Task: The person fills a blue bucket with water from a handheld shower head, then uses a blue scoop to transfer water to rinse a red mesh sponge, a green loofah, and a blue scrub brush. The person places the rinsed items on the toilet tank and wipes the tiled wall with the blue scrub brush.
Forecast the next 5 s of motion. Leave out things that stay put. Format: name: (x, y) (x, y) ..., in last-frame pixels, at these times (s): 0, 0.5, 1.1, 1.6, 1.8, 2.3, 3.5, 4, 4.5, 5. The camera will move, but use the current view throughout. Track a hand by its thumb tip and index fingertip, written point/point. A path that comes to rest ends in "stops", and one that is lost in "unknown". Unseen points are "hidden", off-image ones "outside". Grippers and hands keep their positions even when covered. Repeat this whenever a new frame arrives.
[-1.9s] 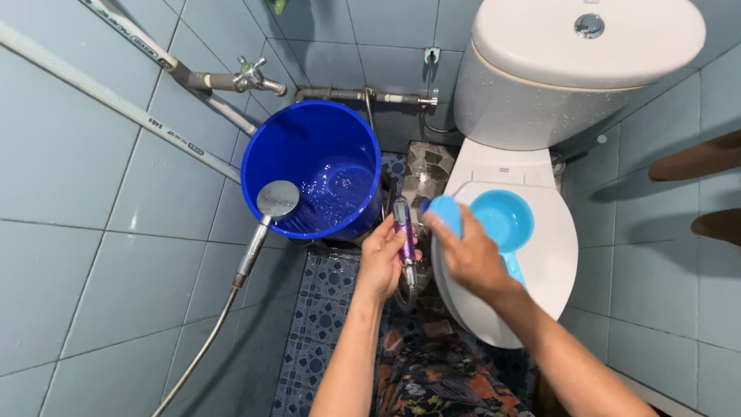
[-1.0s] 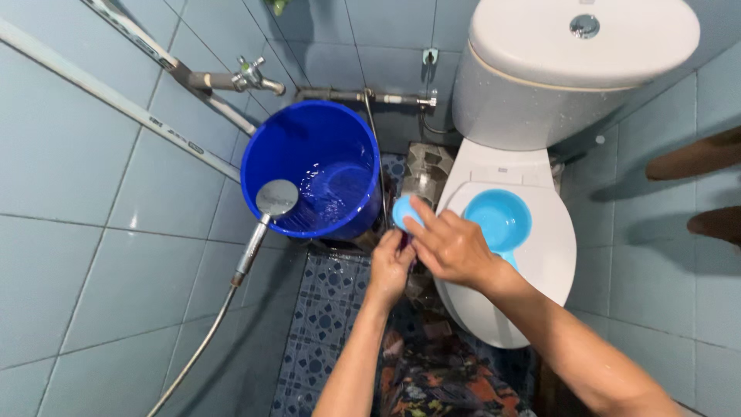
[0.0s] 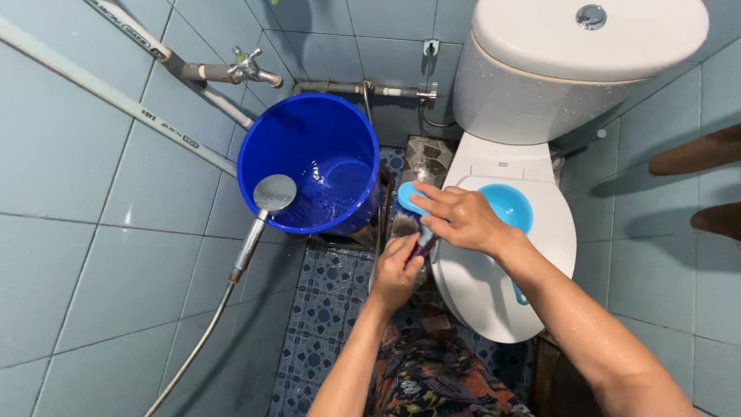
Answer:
purple and chrome bidet sprayer: (421, 241) (404, 205) (377, 180) (352, 174) (358, 172) (374, 206) (392, 222) (397, 220) (406, 211) (416, 205)
blue scrub brush: (411, 198) (421, 207) (432, 253) (423, 253) (435, 226) (488, 208) (548, 8) (564, 27) stops
light blue water scoop: (504, 212) (504, 212) (504, 212) (504, 212) (504, 212) (504, 212) (504, 212) (497, 215) (486, 199) (473, 183)
left hand: (421, 260)/(417, 237) (409, 214)/(411, 197) (378, 186)/(383, 176) (334, 178)/(362, 174) (336, 173)/(370, 177) (354, 200)/(384, 209) (382, 231)/(402, 225) (398, 216)/(401, 233) (415, 211)/(416, 206) (424, 198)/(425, 200)
right hand: (424, 225)/(411, 202) (427, 232)/(436, 205) (429, 266)/(433, 242) (424, 261)/(437, 230) (433, 247)/(455, 213) (481, 211)/(501, 196) (533, 38)/outside (501, 245)/(495, 259) (497, 271)/(493, 269) (477, 252)/(475, 250)

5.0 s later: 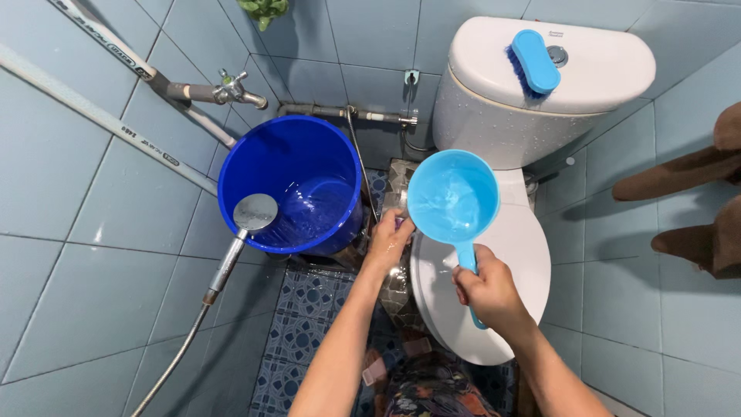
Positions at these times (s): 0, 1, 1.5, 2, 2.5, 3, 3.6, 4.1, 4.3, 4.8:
purple and chrome bidet sprayer: (398, 222) (392, 238) (401, 226) (406, 212) (430, 208) (461, 220) (354, 205) (389, 183) (381, 183) (390, 175)
light blue water scoop: (453, 199) (444, 210) (429, 179) (434, 158) (461, 146) (479, 150) (447, 203) (450, 223) (451, 216) (444, 211)
left hand: (407, 216)/(407, 218) (387, 212)/(401, 232) (377, 190)/(407, 206) (406, 242)/(407, 223) (412, 282)/(403, 288) (390, 293)/(381, 293) (385, 222)/(387, 224) (410, 215)/(405, 210) (409, 207)/(408, 200) (405, 213)/(403, 205)
right hand: (456, 268)/(455, 267) (450, 282)/(447, 283) (413, 249)/(415, 219) (412, 236)/(416, 201) (435, 230)/(438, 198) (470, 255)/(464, 212) (456, 278)/(439, 255) (445, 308)/(442, 257) (453, 302)/(447, 249) (445, 292)/(439, 277)

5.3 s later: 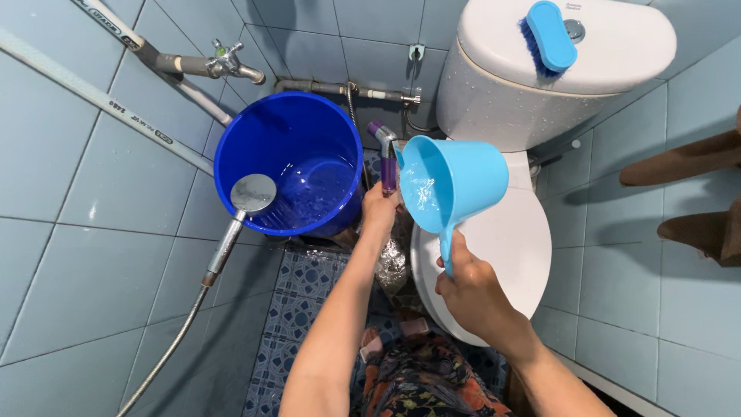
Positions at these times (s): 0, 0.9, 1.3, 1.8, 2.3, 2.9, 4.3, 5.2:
purple and chrome bidet sprayer: (387, 155) (384, 136) (377, 145) (395, 174) (393, 188) (398, 208) (380, 174) (377, 139)
light blue water scoop: (450, 184) (457, 163) (457, 167) (463, 141) (470, 155) (470, 163) (445, 146) (491, 206)
left hand: (404, 190)/(405, 187) (402, 173)/(401, 174) (400, 179)/(392, 167) (410, 202)/(405, 189) (408, 216)/(401, 187) (395, 227)/(404, 207) (392, 193)/(395, 177) (399, 156)/(382, 153)
right hand: (443, 274)/(445, 229) (447, 253)/(443, 211) (453, 254)/(447, 226) (454, 251)/(454, 196) (468, 251)/(460, 228) (469, 272)/(470, 219) (450, 254)/(450, 215) (484, 253)/(482, 247)

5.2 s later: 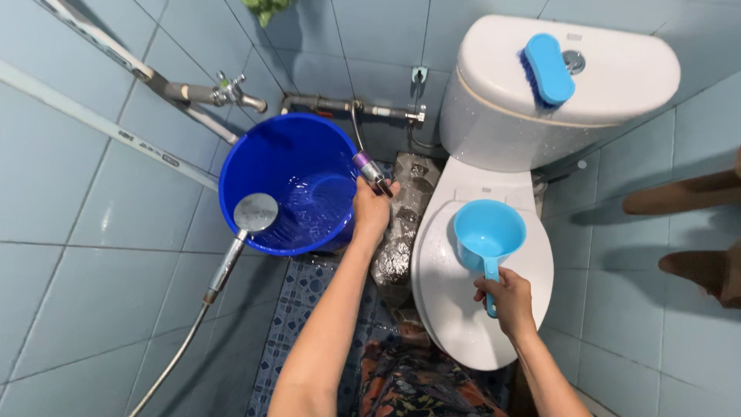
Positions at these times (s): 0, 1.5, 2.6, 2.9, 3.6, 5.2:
purple and chrome bidet sprayer: (372, 174) (409, 38) (409, 47) stops
light blue water scoop: (489, 234) (464, 225) (455, 197) (435, 183) (487, 211) (439, 193)
left hand: (397, 184)/(380, 180) (423, 68)/(412, 62) (419, 93)/(404, 90) (375, 146)/(370, 150) (320, 227)/(316, 240) (299, 188)/(297, 187)
right hand: (481, 282)/(479, 275) (445, 276)/(451, 265) (443, 258)/(447, 246) (428, 245)/(432, 235) (466, 259)/(475, 251) unknown

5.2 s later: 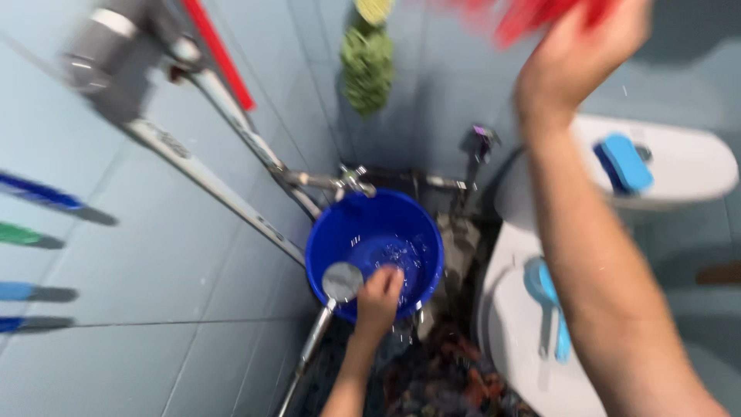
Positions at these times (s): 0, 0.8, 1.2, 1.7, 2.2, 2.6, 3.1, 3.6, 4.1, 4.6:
light blue water scoop: (542, 284) (561, 283) (392, 240) (389, 251) (392, 242) (400, 277) (447, 263) (451, 281) (475, 273) (485, 284)
red mesh sponge: hidden (477, 301) (417, 340) (376, 351) (372, 306) (404, 271) (459, 265) (446, 276) (482, 274) (496, 282)
left hand: (400, 276)/(394, 274) (448, 305)/(448, 286) (396, 337)/(395, 319) (360, 362)/(358, 339) (356, 307)/(350, 283) (417, 273)/(417, 261) (446, 279)/(445, 263) (463, 274)/(459, 263) (481, 297)/(490, 260) (492, 261)/(482, 258)

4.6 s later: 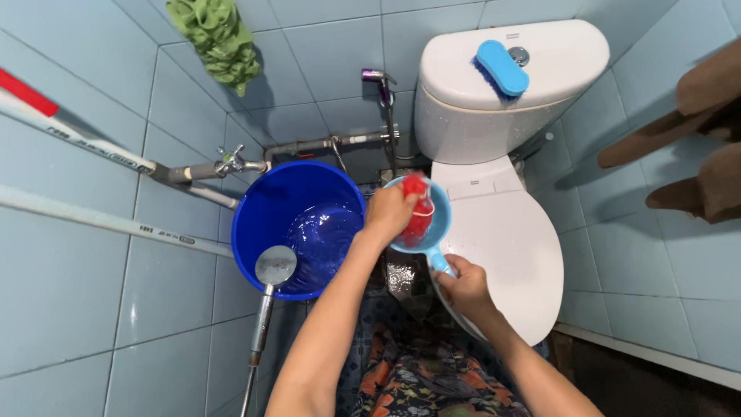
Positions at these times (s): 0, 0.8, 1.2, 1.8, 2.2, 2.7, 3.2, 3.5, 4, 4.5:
light blue water scoop: (416, 215) (485, 235) (472, 217) (472, 217) (472, 217) (472, 217) hidden hidden hidden hidden
red mesh sponge: (416, 211) (410, 183) (404, 177) (353, 122) (323, 85) (292, 30) outside outside outside outside
left hand: (414, 191)/(407, 191) (393, 148)/(398, 154) (386, 145)/(385, 147) (322, 82)/(329, 97) (280, 36)/(292, 56) (244, 13)/(273, 36) (249, 19)/(269, 39) (262, 43)/(283, 63) (274, 52)/(292, 72) (285, 62)/(301, 81)
right hand: (437, 273)/(435, 265) (487, 249)/(501, 241) (420, 156)/(417, 151) (358, 96)/(358, 96) (334, 36)/(346, 38) outside outside outside outside outside

